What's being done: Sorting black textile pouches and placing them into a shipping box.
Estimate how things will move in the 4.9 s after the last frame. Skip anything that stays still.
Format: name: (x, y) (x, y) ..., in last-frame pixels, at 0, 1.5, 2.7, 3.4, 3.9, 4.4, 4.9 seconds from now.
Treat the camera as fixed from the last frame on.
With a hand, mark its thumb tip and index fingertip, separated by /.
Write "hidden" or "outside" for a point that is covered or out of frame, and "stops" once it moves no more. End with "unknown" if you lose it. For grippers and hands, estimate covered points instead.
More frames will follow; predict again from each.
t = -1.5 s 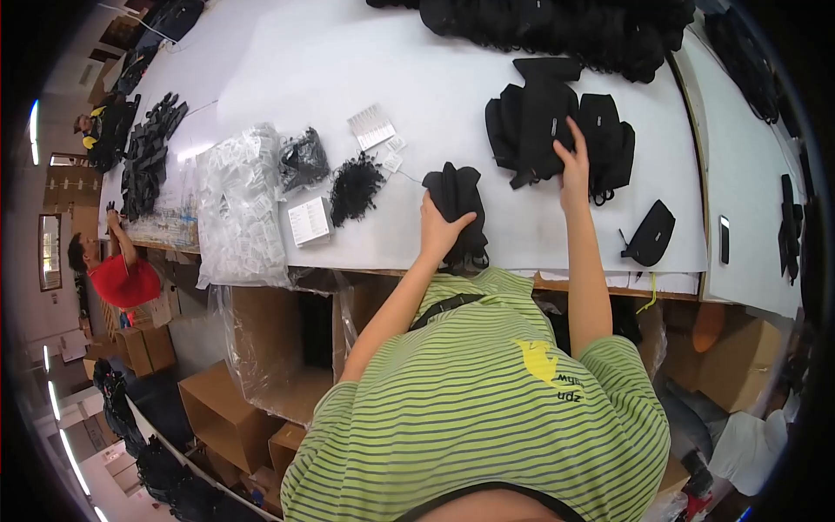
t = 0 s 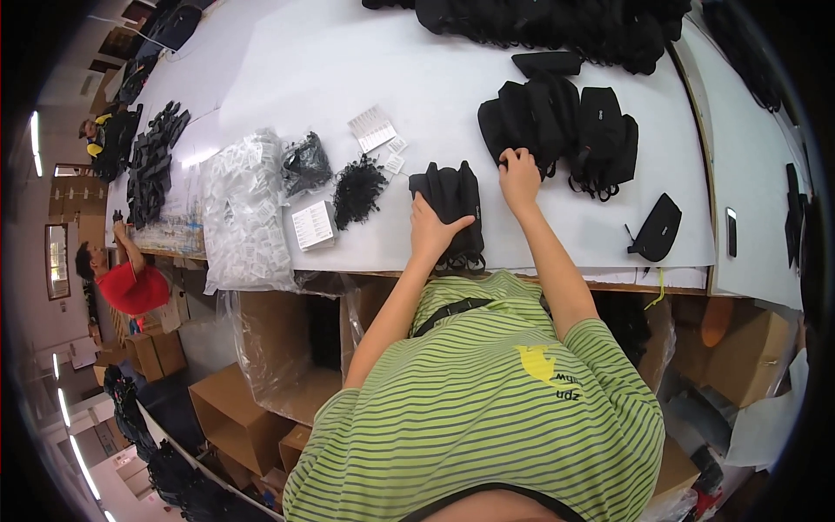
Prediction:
black zip pouch: (518, 120) (480, 214) hidden hidden hidden hidden hidden
black zip pouch: (492, 127) (511, 118) (491, 210) hidden hidden hidden hidden
black zip pouch: hidden hidden (507, 119) (525, 191) (515, 207) (519, 187) hidden
black zip pouch: (549, 115) (549, 115) (549, 115) (549, 115) (549, 115) (550, 111) (553, 136)
right hand: (503, 166)/(507, 156) (507, 155)/(521, 130) (507, 226)/(494, 205) (520, 216)/(531, 198) (512, 223)/(524, 209) (545, 161)/(549, 140) (579, 147)/(582, 126)

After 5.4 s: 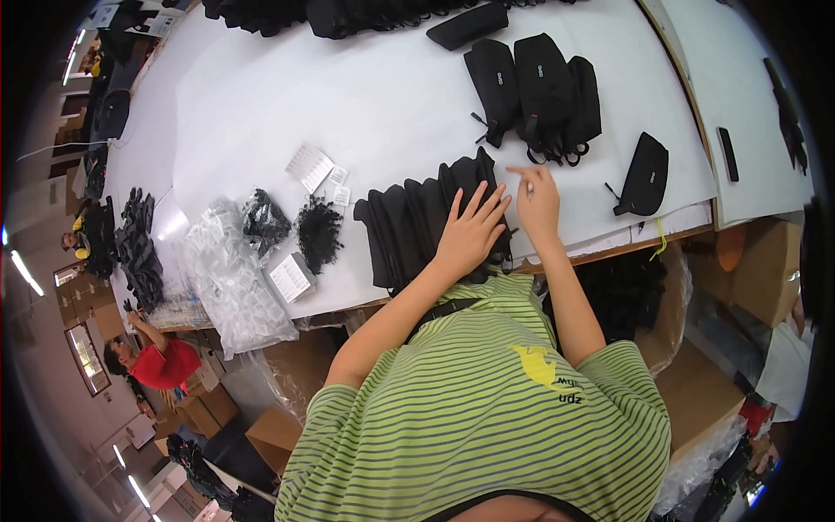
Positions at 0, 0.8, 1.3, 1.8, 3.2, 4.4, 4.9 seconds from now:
first bunch of black pouches: (428, 222) (430, 223) (438, 214) (443, 215) (459, 215) (436, 214) (439, 214)
black zip pouch: (543, 81) (538, 135) (508, 179) (516, 193) hidden hidden hidden
black zip pouch: (493, 84) (493, 84) (493, 84) (509, 84) (502, 206) hidden hidden
left hand: (503, 226)/(508, 198) (503, 222)/(507, 187) (515, 209)/(524, 179) (522, 212)/(524, 177) (422, 230)/(406, 222) (400, 230)/(385, 218) (411, 232)/(403, 225)
right hand: (522, 183)/(513, 170) (548, 159)/(558, 126) (516, 212)/(524, 186) (518, 119)/(527, 83) (504, 218)/(515, 201) (487, 209)/(505, 168) (473, 206)/(486, 194)

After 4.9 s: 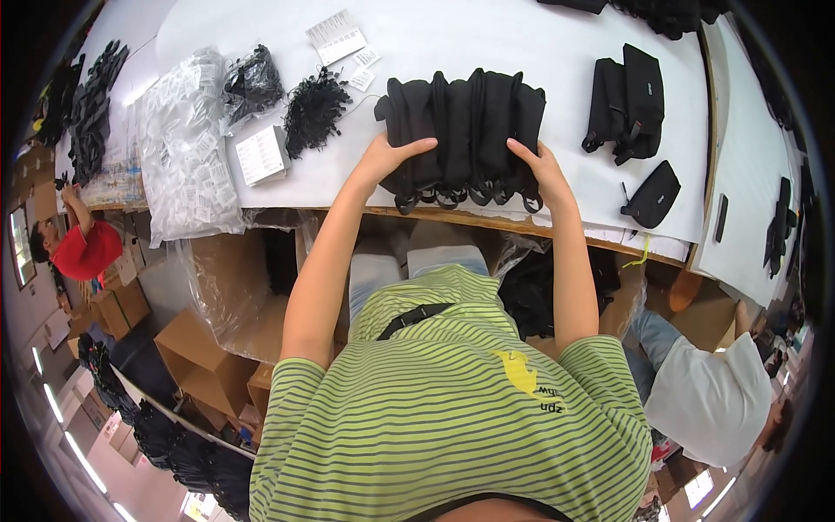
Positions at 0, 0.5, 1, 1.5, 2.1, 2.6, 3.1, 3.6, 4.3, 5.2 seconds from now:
first bunch of black pouches: (463, 136) (454, 123) (273, 397) (227, 389) (224, 360) (289, 279) (278, 258) (273, 278) stops
left hand: (433, 141)/(416, 133) (421, 167)/(399, 129) (150, 325)/(103, 305) (213, 415)/(200, 445) (230, 397)/(211, 410) (307, 311)/(291, 308) (286, 268)/(293, 262) (278, 282)/(285, 283) (269, 286)/(260, 294) (319, 251)/(313, 245)
right hand: (506, 142)/(511, 137) (515, 168)/(532, 131) (491, 177)/(510, 110) (404, 173)/(371, 104) (294, 247)/(247, 221) (291, 269)/(288, 244) (285, 246)/(293, 228) (277, 264)/(284, 246) (268, 260)/(266, 247) (328, 237)/(328, 227)

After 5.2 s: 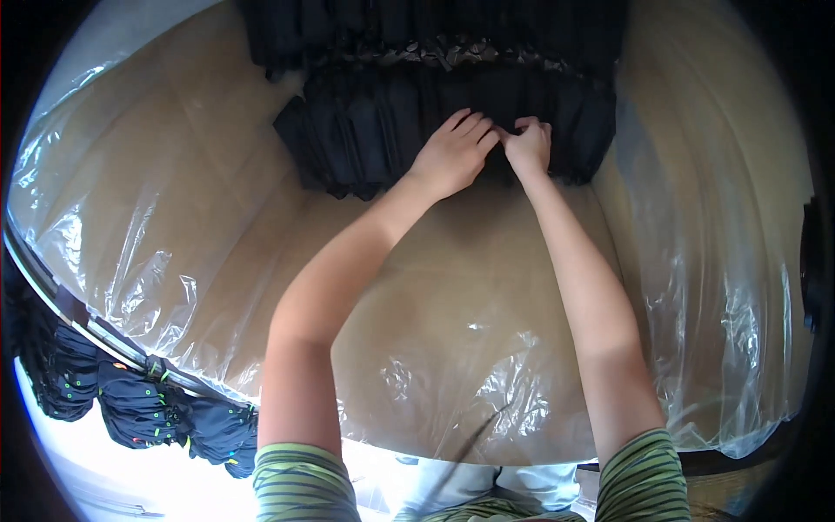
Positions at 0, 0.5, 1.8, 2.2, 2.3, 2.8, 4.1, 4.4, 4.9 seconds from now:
black zip pouch: hidden hidden hidden hidden (681, 437) (681, 437) (623, 502) (651, 468) (662, 468)
black zip pouch: hidden hidden hidden hidden hidden (600, 508) (610, 501) (632, 491) (635, 498)
black zip pouch: hidden hidden hidden hidden hidden hidden outside outside (609, 511)
left hand: (479, 145)/(494, 127) (433, 146)/(441, 127) (500, 259)/(501, 238) outside/(543, 515) outside (592, 520)/(591, 510) (639, 516)/(636, 516) (634, 488)/(638, 484) (629, 486)/(646, 483)
right hand: (498, 129)/(520, 125) (436, 133)/(442, 128) (512, 207)/(517, 182) (622, 445)/(622, 426) outside/(581, 512) (580, 497)/(585, 494) (599, 494)/(608, 487) (626, 473)/(637, 461) (608, 473)/(608, 478)

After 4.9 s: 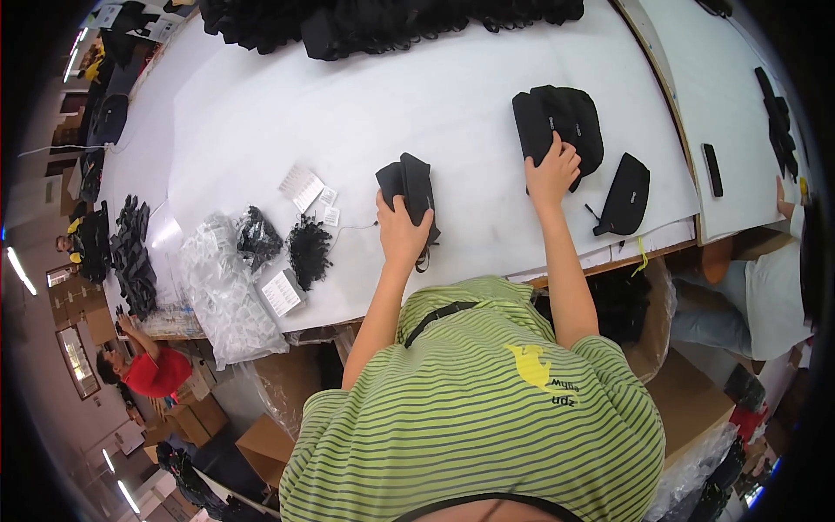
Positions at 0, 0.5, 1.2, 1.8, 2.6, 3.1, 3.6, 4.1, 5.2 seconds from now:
second bunch of black pouches: (408, 196) (408, 203) (426, 199) (432, 198) (428, 202) (432, 199) (433, 198) (430, 199) (443, 196)
black zip pouch: (391, 189) (392, 192) (396, 190) (402, 188) (395, 193) (396, 186) (397, 185) (395, 191) (391, 210)
black zip pouch: (532, 127) (440, 189) (444, 194) (462, 193) (435, 195) hidden hidden hidden hidden
black zip pouch: (558, 120) (558, 120) (548, 121) (502, 152) (455, 194) (458, 193) hidden hidden hidden
black zip pouch: (584, 130) (584, 130) (584, 130) (584, 130) (584, 130) (576, 124) (535, 158) (504, 184) (486, 172)
black zip pouch: hidden hidden hidden hidden hidden hidden (581, 135) (581, 135) (503, 179)
left hand: (426, 212)/(402, 199) (427, 205)/(406, 195) (447, 207)/(407, 190) (448, 212)/(412, 181) (453, 208)/(402, 184) (461, 215)/(401, 179) (463, 213)/(402, 179) (459, 212)/(400, 179) (485, 207)/(489, 179)
right hand: (531, 158)/(551, 135) (464, 195)/(459, 184) (543, 143)/(565, 120) (513, 171)/(503, 156) (470, 201)/(465, 175) (564, 140)/(585, 121) (544, 161)/(555, 138) (496, 198)/(513, 165) (497, 202)/(498, 177)

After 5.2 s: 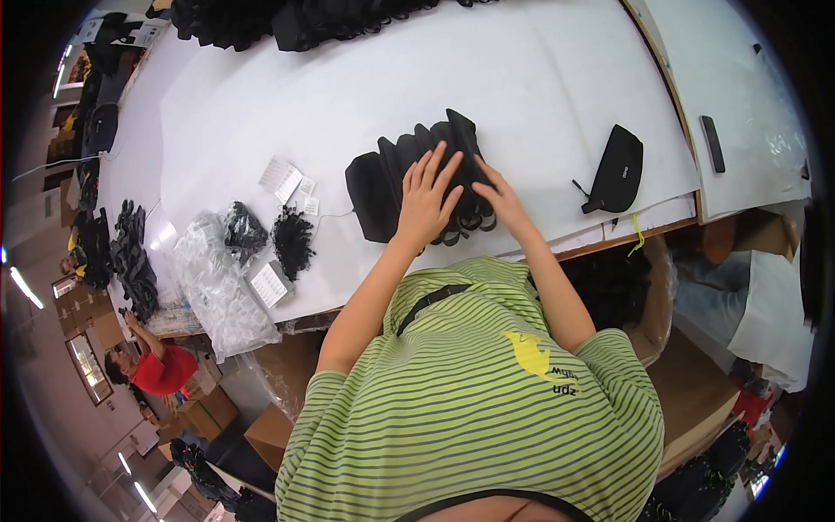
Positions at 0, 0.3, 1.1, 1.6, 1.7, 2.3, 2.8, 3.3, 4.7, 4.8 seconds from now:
second bunch of black pouches: (417, 180) (415, 184) (415, 182) (416, 181) (423, 183) (419, 176) (436, 180) (428, 174) (456, 180) (451, 178)
black zip pouch: (616, 170) (618, 166) (491, 147) (478, 155) hidden hidden hidden hidden hidden hidden
black zip pouch: hidden hidden hidden outside outside (507, 94) (513, 155) (497, 143) hidden hidden
black zip pouch: hidden hidden hidden hidden hidden hidden hidden outside (542, 166) (536, 162)
left hand: (461, 189)/(463, 159) (471, 193)/(481, 168) (473, 185)/(478, 153) (482, 194)/(487, 163) (487, 198)/(492, 166) (488, 187)/(484, 158) (498, 181)/(508, 159) (505, 190)/(515, 167) (528, 153)/(517, 129) (522, 145)/(511, 123)
right hand: (477, 183)/(477, 156) (567, 162)/(591, 147) (485, 169)/(499, 147) (458, 51)/(455, 45) (410, 8)/outside (539, 117)/(517, 114) (526, 164)/(518, 150) outside (562, 180)/(556, 159) (556, 180)/(550, 156)

